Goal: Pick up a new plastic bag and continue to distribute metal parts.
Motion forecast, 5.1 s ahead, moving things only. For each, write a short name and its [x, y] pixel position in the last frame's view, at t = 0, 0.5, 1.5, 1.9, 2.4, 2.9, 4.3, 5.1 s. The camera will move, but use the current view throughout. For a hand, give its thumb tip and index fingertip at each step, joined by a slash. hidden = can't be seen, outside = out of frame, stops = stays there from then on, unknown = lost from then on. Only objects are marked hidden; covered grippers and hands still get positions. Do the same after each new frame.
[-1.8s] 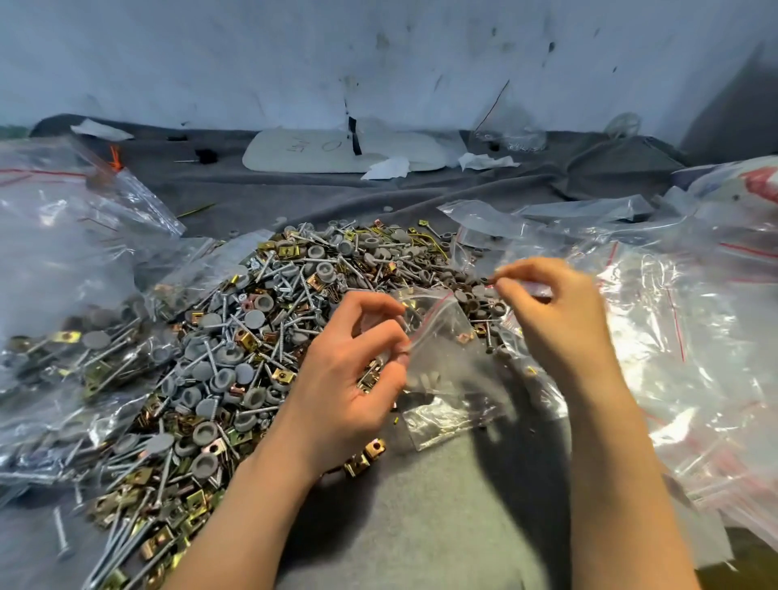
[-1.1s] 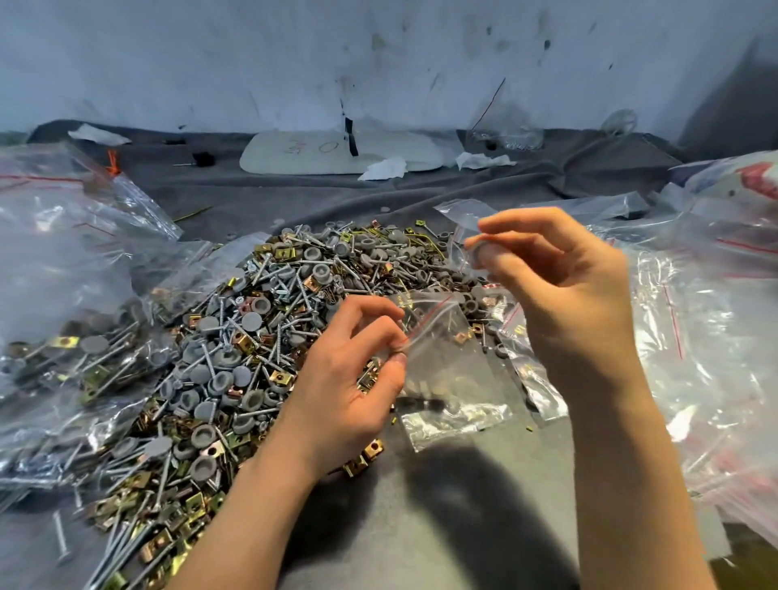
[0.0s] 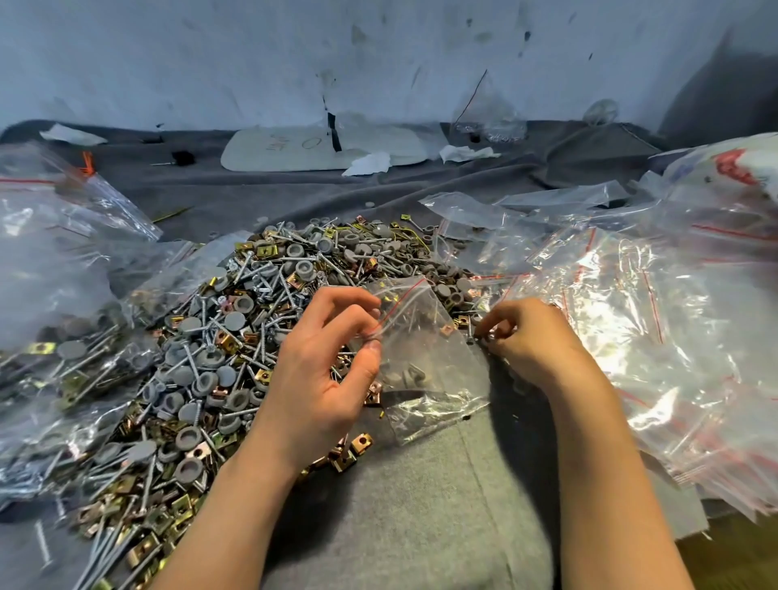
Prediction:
small clear zip bag with red stripe: [423, 362] [424, 361] [421, 365] [425, 366] [427, 370] [416, 355] [405, 352] [416, 345]
left hand: [378, 339]/[379, 347] [379, 339]/[380, 348] [387, 348]/[386, 355] [389, 348]/[389, 355] [388, 348]/[387, 354] [378, 335]/[378, 342] [346, 318]/[374, 325] [398, 339]/[399, 337]
right hand: [495, 340]/[471, 334] [491, 344]/[484, 334] [449, 305]/[443, 297] [453, 319]/[448, 308] [400, 281]/[392, 272] [467, 332]/[463, 326] [476, 258]/[474, 245] [468, 231]/[454, 236]

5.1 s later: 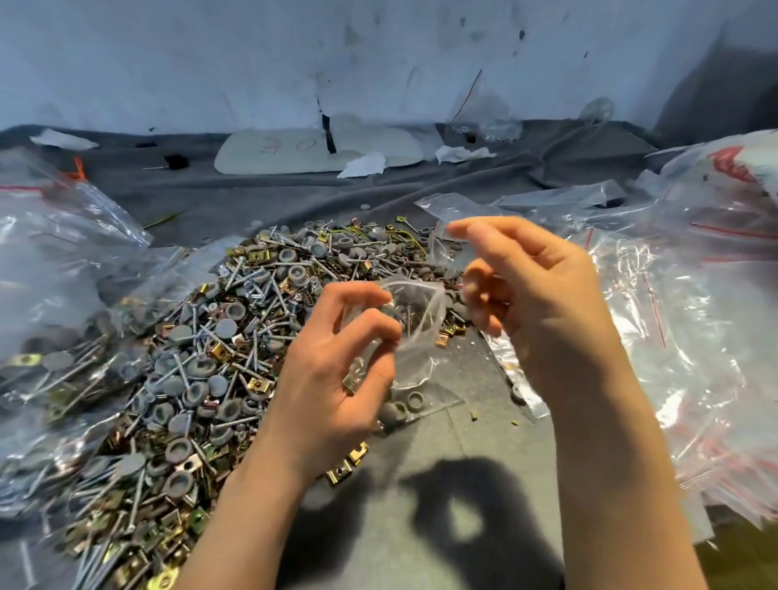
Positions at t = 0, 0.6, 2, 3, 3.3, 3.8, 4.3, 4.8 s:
small clear zip bag with red stripe: [411, 353] [398, 351] [394, 350] [387, 344] [386, 345] [396, 352] [399, 347] [387, 336]
long silver screw: hidden hidden hidden hidden [430, 317] [434, 243] hidden hidden
left hand: [392, 347]/[394, 345] [364, 328]/[371, 329] [364, 323]/[372, 321] [346, 310]/[355, 306] [349, 311]/[358, 306] [371, 327]/[377, 321] [379, 330]/[384, 325] [358, 315]/[367, 312]
right hand: [462, 236]/[448, 240] [425, 326]/[425, 307] [449, 302]/[439, 294] [444, 319]/[443, 316] [440, 316]/[437, 312] [446, 257]/[456, 261] [424, 223]/[422, 222] [447, 298]/[425, 286]

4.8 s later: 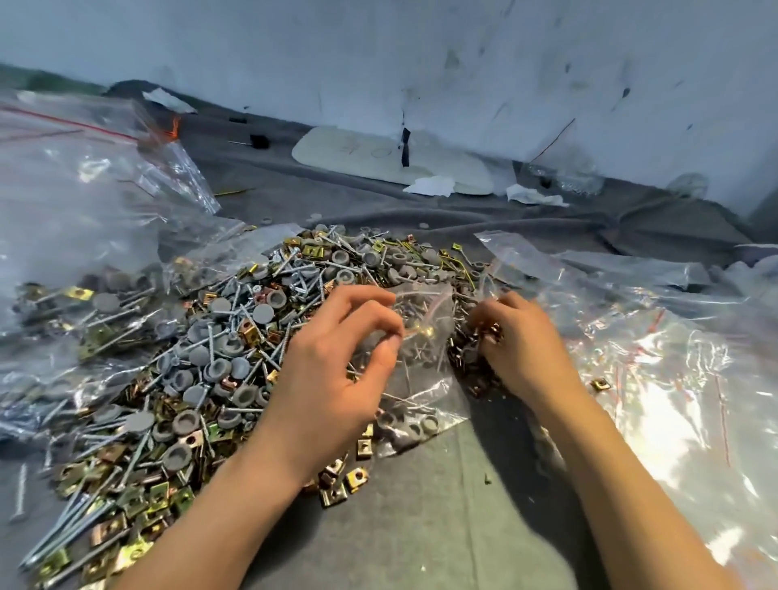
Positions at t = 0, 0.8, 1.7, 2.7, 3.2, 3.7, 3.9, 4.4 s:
small clear zip bag with red stripe: [421, 367] [423, 377] [420, 377] [421, 373] [413, 367] [430, 374] [435, 385] [407, 357]
left hand: [396, 337]/[405, 337] [404, 342]/[412, 342] [403, 343]/[409, 343] [403, 343]/[410, 340] [392, 332]/[399, 331] [418, 363]/[423, 356] [426, 390]/[437, 375] [381, 322]/[389, 320]
right hand: [486, 341]/[466, 322] [464, 341]/[463, 327] [472, 322]/[475, 314] [481, 301]/[470, 284] [433, 353]/[441, 347] [494, 296]/[487, 285] [487, 295]/[478, 292] [432, 344]/[437, 339]

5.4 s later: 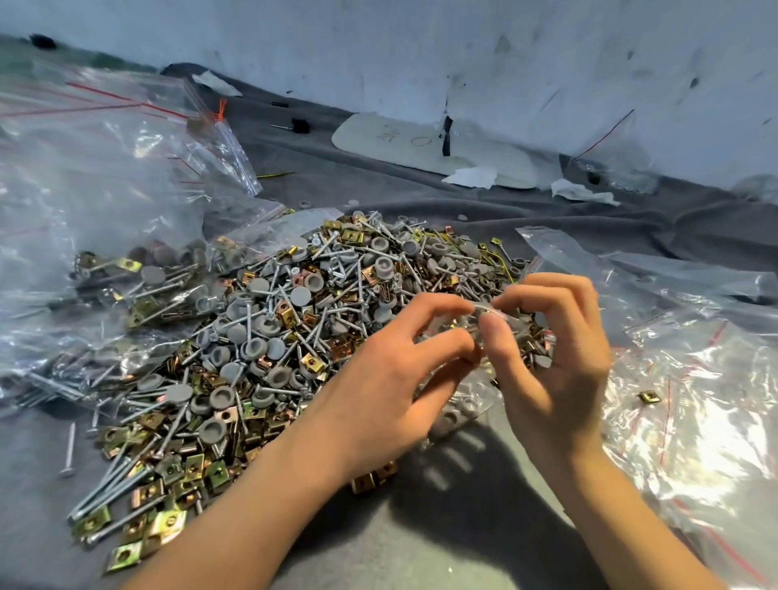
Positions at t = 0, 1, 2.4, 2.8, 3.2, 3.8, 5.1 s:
small clear zip bag with red stripe: [462, 380] [400, 336] [442, 359] [435, 355] [440, 380] [439, 360] [435, 357]
left hand: [460, 369]/[475, 356] [380, 262]/[395, 254] [451, 341]/[459, 333] [437, 313]/[445, 306] [466, 366]/[476, 356] [442, 320]/[450, 317] [437, 320]/[447, 316]
right hand: [496, 302]/[499, 302] [487, 337]/[477, 333] [525, 291]/[511, 287] [490, 346]/[494, 337] [484, 306]/[481, 303] [477, 365]/[480, 357] [493, 361]/[498, 345]

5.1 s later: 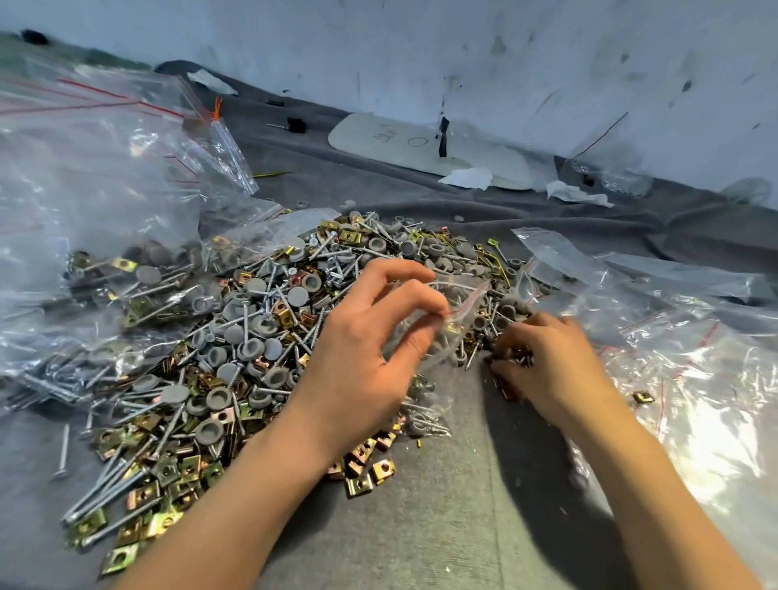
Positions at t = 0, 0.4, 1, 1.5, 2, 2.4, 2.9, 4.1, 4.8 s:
small clear zip bag with red stripe: [433, 358] [440, 360] [444, 367] [441, 367] [441, 374] [434, 356] [438, 358] [435, 356] [445, 362]
brass clip nut: hidden hidden hidden hidden hidden hidden hidden [455, 339] [469, 361]
left hand: [435, 321]/[445, 317] [445, 323]/[449, 321] [454, 351]/[462, 341] [451, 340]/[456, 333] [458, 358]/[462, 352] [434, 323]/[444, 317] [436, 328]/[446, 322] [452, 351]/[447, 333] [470, 368]/[463, 350]
right hand: [490, 361]/[494, 346] [473, 366]/[486, 364] [545, 288]/[528, 279] [521, 345]/[524, 340] [504, 294]/[493, 290] [498, 396]/[512, 379] [491, 398]/[490, 382] [461, 357]/[474, 337] [534, 288]/[527, 279]

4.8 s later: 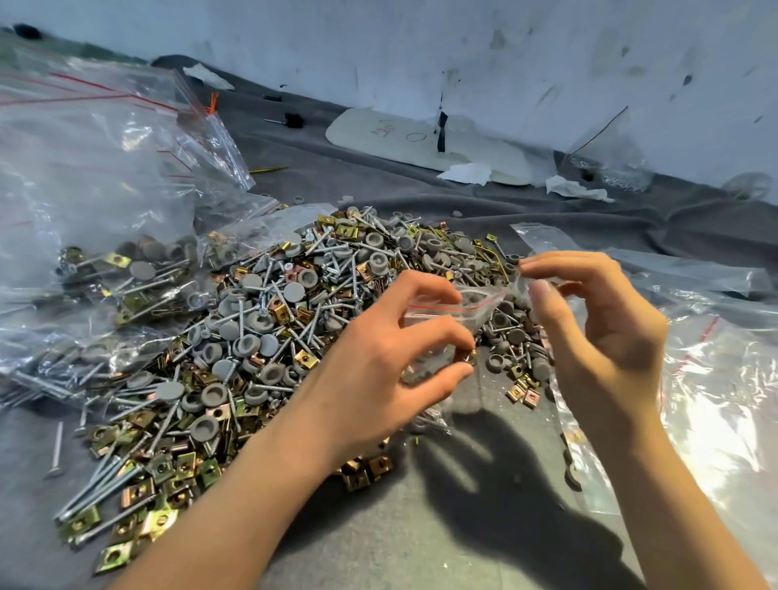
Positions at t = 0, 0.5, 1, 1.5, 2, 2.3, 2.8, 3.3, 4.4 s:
small clear zip bag with red stripe: [442, 358] [436, 356] [440, 362] [437, 346] [430, 354] [434, 360] [440, 361] [448, 371] [449, 381]
brass clip nut: [467, 356] [470, 329] hidden hidden hidden hidden hidden hidden hidden
left hand: [468, 363]/[461, 346] [455, 344]/[467, 299] [458, 346]/[461, 332] [437, 302]/[442, 297] [416, 284]/[407, 202] [431, 290]/[416, 200] [420, 295]/[426, 299] [441, 314]/[440, 318] [450, 326]/[437, 330]
right hand: [532, 282]/[525, 273] [464, 325]/[491, 323] [494, 295]/[484, 293] [479, 302]/[480, 271] [496, 296]/[479, 304] [475, 311]/[478, 316] [466, 317]/[474, 317] [452, 326]/[465, 314] [449, 329]/[458, 323]

